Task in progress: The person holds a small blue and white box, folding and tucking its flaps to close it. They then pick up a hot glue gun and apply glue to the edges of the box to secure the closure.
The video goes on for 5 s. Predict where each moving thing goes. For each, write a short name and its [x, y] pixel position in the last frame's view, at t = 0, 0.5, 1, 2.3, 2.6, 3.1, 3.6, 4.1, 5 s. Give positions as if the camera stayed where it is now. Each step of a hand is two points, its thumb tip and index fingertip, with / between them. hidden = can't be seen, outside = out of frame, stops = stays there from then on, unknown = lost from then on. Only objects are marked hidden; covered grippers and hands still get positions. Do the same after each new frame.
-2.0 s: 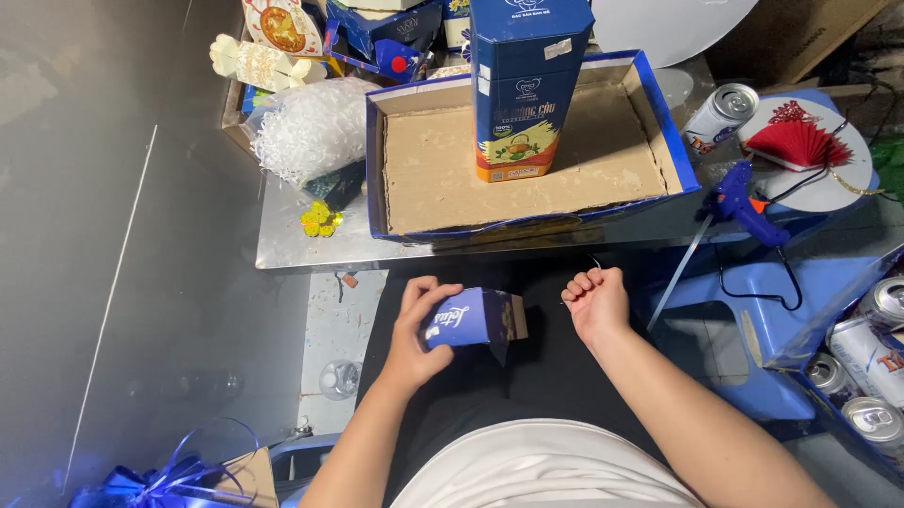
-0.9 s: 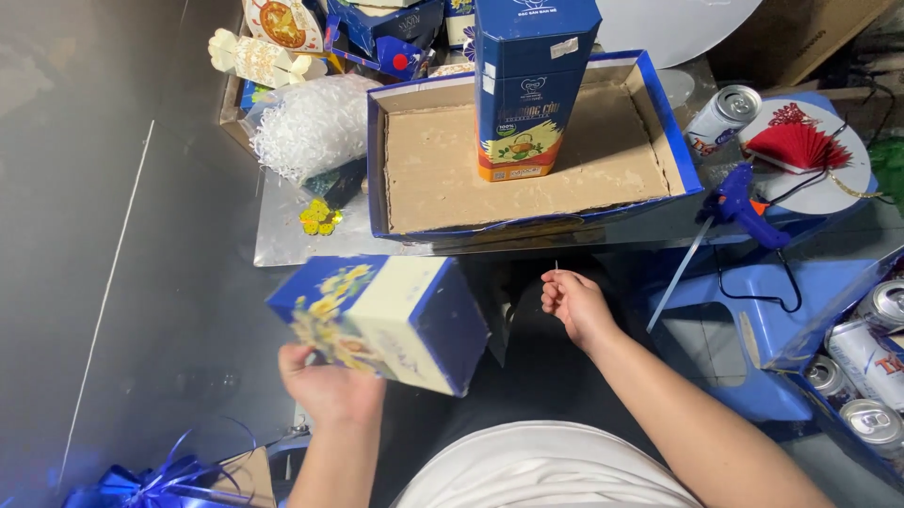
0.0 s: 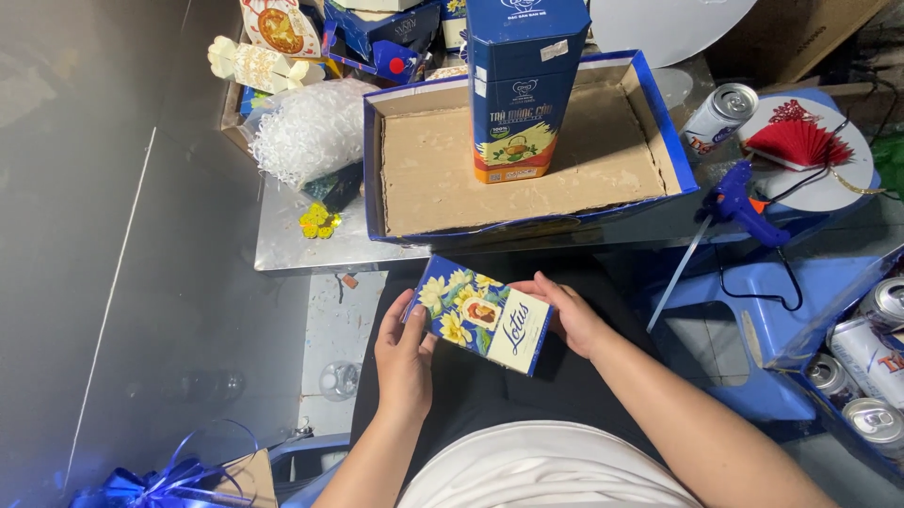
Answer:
blue and cream Lotus box: [480, 315] [492, 317] [497, 310] [499, 300] stops
left hand: [422, 305]/[411, 292] [507, 317]/[443, 286] [491, 308]/[453, 278] [478, 315]/[472, 305] [473, 321]/[468, 327] [472, 329]/[467, 334] [472, 319]/[468, 322] [470, 320]/[465, 323] [472, 330]/[468, 334]
right hand: [536, 274]/[510, 288] [509, 319]/[502, 301] [512, 309]/[508, 294] [506, 324]/[518, 281] [499, 330]/[518, 277] [501, 331]/[519, 273] [505, 330]/[518, 279] [495, 334]/[526, 270] [495, 337]/[516, 277]

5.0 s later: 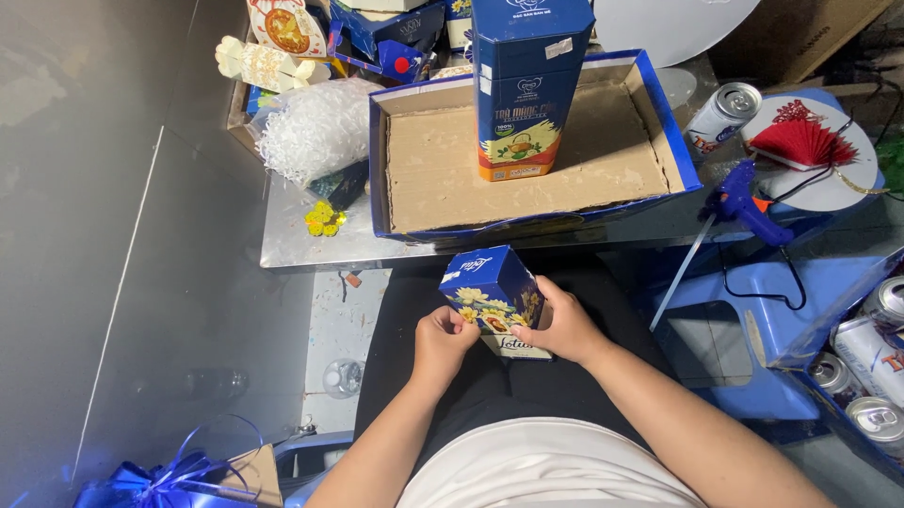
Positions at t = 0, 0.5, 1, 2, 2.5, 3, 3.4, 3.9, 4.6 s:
blue and cream Lotus box: [494, 299] [504, 302] [510, 297] [509, 298] [505, 320] [489, 325] [471, 306] stops
left hand: [475, 327]/[471, 331] [469, 329]/[471, 331] [470, 309]/[478, 321] [490, 314]/[489, 337] [445, 311]/[466, 284] [483, 332]/[483, 291] [494, 330]/[470, 290] [504, 331]/[447, 285] [500, 316]/[445, 289]
right hand: [498, 335]/[518, 275] [509, 328]/[515, 277] [523, 316]/[531, 277] [518, 317]/[525, 273] [527, 319]/[510, 309] [518, 298]/[507, 315] [499, 345]/[503, 320] [505, 327]/[513, 324] [505, 327]/[521, 333]

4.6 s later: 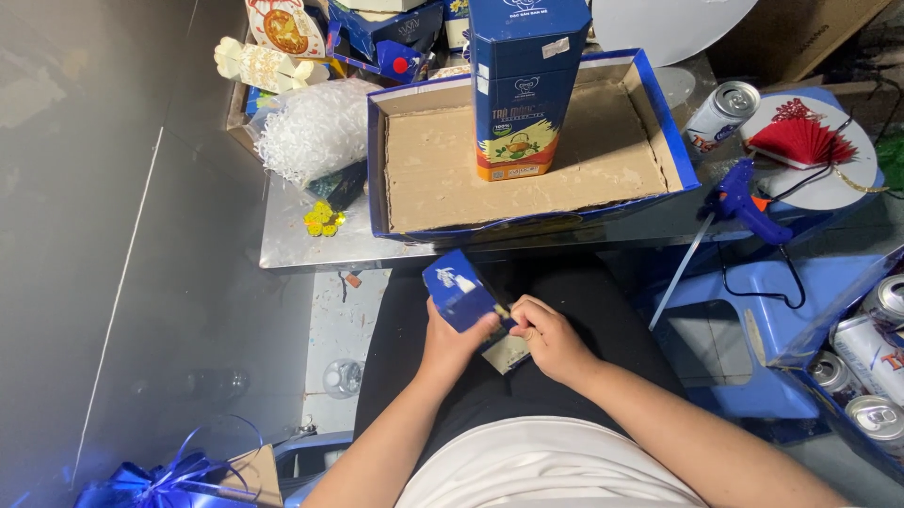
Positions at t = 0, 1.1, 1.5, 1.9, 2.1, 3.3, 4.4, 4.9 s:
right hand: [505, 328]/[520, 333] [510, 325]/[515, 323] [511, 320]/[518, 322] [510, 320]/[517, 321] [510, 321]/[516, 323] [506, 325]/[507, 313] [508, 327]/[509, 316] [506, 325]/[517, 323]

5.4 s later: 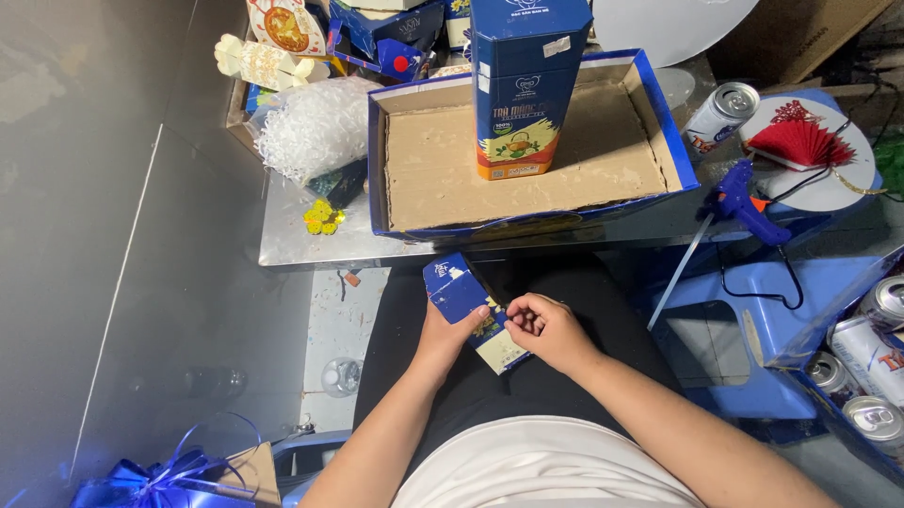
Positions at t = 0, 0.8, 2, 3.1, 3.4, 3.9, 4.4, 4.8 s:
blue and cream Lotus box: [473, 309] [474, 304] [472, 307] [483, 318] [489, 302] stops
left hand: [495, 308]/[453, 286] [506, 312]/[449, 284] [499, 307]/[445, 284] [479, 297]/[472, 299] [471, 296]/[460, 282] [450, 294]/[445, 288] [449, 298]/[448, 294] [450, 300]/[449, 294]
right hand: [509, 326]/[510, 315] [521, 327]/[526, 330] [519, 326]/[522, 326] [494, 355]/[501, 273] [497, 346]/[510, 263] [502, 340]/[515, 261] stops

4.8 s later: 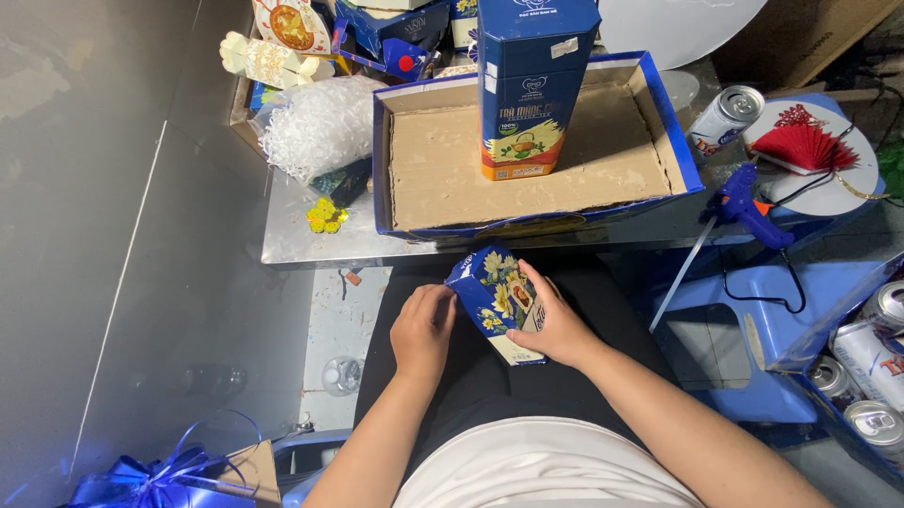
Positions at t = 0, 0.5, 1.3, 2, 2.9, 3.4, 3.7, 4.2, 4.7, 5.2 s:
blue and cream Lotus box: [496, 302] [498, 302] [493, 302] [502, 317] [476, 299] [490, 301] stops
left hand: [452, 299]/[451, 294] [456, 303]/[442, 290] [457, 312]/[447, 275] [466, 304]/[444, 265] [486, 330]/[449, 289] [489, 335]/[468, 286] stops
right hand: [509, 340]/[519, 263] [512, 341]/[519, 264] [508, 345]/[511, 265] [521, 333]/[501, 285] [507, 324]/[511, 292] [508, 319]/[519, 301] [508, 323]/[522, 308] [507, 326]/[525, 310] [512, 318]/[522, 288] [517, 317]/[519, 295]

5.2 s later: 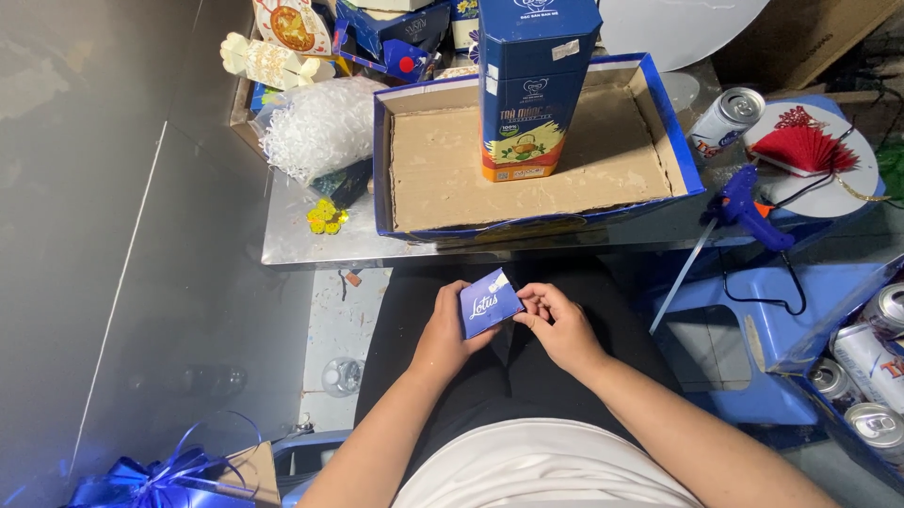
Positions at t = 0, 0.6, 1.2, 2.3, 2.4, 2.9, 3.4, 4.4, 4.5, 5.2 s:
blue and cream Lotus box: [490, 303] [482, 283] [491, 285] [479, 299] [479, 299] [467, 294] [457, 290] stops
left hand: [495, 335]/[468, 289] [440, 294]/[422, 265] [443, 297]/[426, 268] [491, 316]/[452, 286] [492, 317]/[451, 286] [470, 307]/[436, 292] [463, 310]/[416, 288] stops
right hand: [518, 318]/[519, 296] [521, 299]/[545, 251] [538, 277]/[533, 275] [528, 326]/[518, 285] [531, 326]/[520, 287] [514, 323]/[514, 294] [518, 310]/[527, 302] [541, 301]/[545, 303] [541, 301]/[543, 303] [524, 309]/[527, 320]

